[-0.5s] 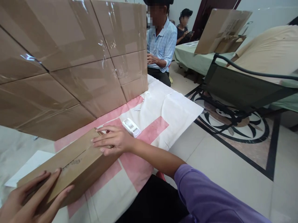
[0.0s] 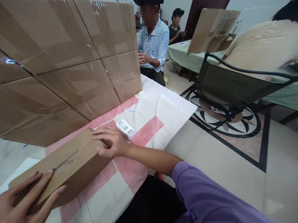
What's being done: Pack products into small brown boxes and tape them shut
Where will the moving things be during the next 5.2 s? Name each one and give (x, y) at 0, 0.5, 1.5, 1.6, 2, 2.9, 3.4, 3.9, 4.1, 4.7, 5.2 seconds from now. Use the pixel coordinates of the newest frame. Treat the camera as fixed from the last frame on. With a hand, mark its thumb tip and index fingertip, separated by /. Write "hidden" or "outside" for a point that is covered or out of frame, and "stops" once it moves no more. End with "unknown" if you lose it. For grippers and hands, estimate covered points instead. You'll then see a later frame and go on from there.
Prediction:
small brown box with red contents: (65, 168) (56, 174) stops
strip of clear tape: hidden hidden hidden hidden (127, 136) (131, 135) (133, 140) hidden hidden hidden hidden
right hand: (93, 149)/(90, 141) (136, 126)/(131, 121) (123, 128)/(126, 129) (125, 131)/(128, 131) (126, 137)/(134, 138) (131, 136)/(135, 139) (136, 137)/(134, 140) stops

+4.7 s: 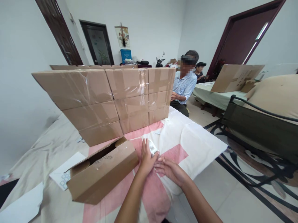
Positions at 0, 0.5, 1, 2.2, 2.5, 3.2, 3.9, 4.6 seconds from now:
strip of clear tape: hidden hidden hidden hidden hidden (157, 158) (156, 155) (163, 160)
left hand: (156, 152)/(147, 139) (156, 152)/(148, 139) (156, 152)/(148, 139) (158, 153)/(148, 139) (158, 153)/(148, 139) (154, 150)/(147, 140) (156, 155)/(159, 150) (164, 160)/(165, 155)
right hand: (162, 159)/(159, 161) (162, 160)/(159, 161) (163, 157)/(160, 161) (162, 158)/(160, 161) (162, 158)/(159, 161) (162, 160)/(164, 165) (154, 159)/(156, 159) (165, 162)/(166, 162)

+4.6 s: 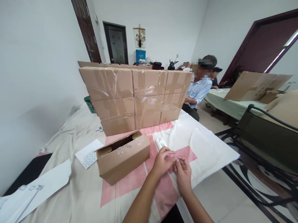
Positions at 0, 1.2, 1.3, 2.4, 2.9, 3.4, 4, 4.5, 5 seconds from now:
small brown box with red contents: (123, 157) (123, 157) (123, 157) (123, 162) (124, 164) (126, 161) (128, 157) (128, 157) (130, 155)
strip of clear tape: (175, 158) (168, 155) (165, 153) hidden hidden hidden (110, 161) (114, 155) (99, 160)
left hand: (176, 158)/(177, 154) (168, 150)/(169, 154) (167, 150)/(168, 154) (146, 165)/(129, 155) unknown
right hand: (177, 159)/(177, 160) (173, 159)/(174, 164) (173, 159)/(175, 164) (147, 146)/(139, 134) (147, 146)/(144, 143) (147, 146)/(145, 144) (145, 142)/(143, 142) stops

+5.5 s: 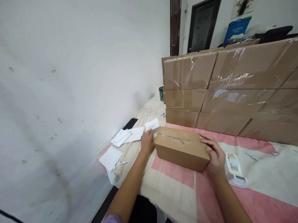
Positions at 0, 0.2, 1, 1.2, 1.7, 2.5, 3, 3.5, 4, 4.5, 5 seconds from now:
small brown box with red contents: (182, 148) (181, 147) (175, 141) stops
white sheet of labels: (152, 125) (148, 128) (152, 163) (161, 164) (167, 162) (167, 163) (165, 167) (141, 145) (144, 134) stops
small white label sticker: hidden hidden hidden hidden hidden hidden (144, 161) hidden hidden hidden (198, 154)
left hand: (155, 136)/(155, 131) (144, 131)/(142, 129) (137, 159)/(136, 154) (153, 167)/(151, 157) (159, 169)/(161, 163) (159, 169)/(159, 168) (142, 159)/(144, 160) (123, 147)/(133, 149) (140, 149)/(139, 148) (147, 151)/(145, 143) (150, 138)/(151, 135)
right hand: (208, 146)/(202, 142) (206, 146)/(200, 142) (154, 179)/(152, 162) (161, 166)/(158, 157) (161, 167)/(157, 163) (162, 169)/(160, 163) (163, 171)/(159, 160) (161, 172)/(158, 167) (160, 171)/(158, 162) (182, 170)/(181, 173) (201, 158)/(197, 156)

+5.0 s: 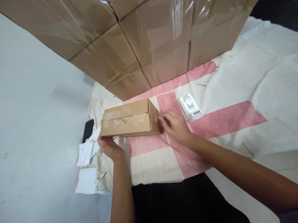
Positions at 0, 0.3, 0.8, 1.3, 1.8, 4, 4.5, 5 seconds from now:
small brown box with red contents: (130, 120) (130, 120) (132, 121) (132, 122) (128, 128) outside (287, 14) (291, 14)
small white label sticker: (159, 118) (158, 117) (159, 115) (161, 117) (157, 130) hidden hidden (287, 27)
left hand: (103, 138)/(106, 132) (98, 141)/(103, 137) (97, 144)/(102, 138) (101, 141)/(104, 137) (96, 140)/(101, 123) unknown
right hand: (163, 119)/(159, 120) (166, 118)/(158, 116) (165, 116)/(157, 116) (163, 118)/(159, 120) (159, 132)/(159, 134) outside (273, 41)/outside (200, 81)/(220, 54)

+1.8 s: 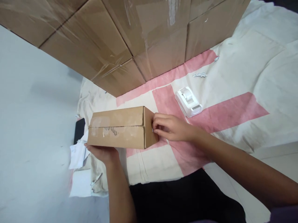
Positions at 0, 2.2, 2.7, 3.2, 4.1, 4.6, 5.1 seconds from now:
small brown box with red contents: (121, 128) outside outside outside stops
small white label sticker: (153, 129) hidden hidden outside stops
green plastic bottle: (74, 64) (74, 64) (74, 64) (74, 64) (74, 64) (74, 64) (85, 90)
small brown box with notched flaps: (76, 62) (76, 62) (76, 62) (76, 62) (76, 62) (79, 56) (51, 51)

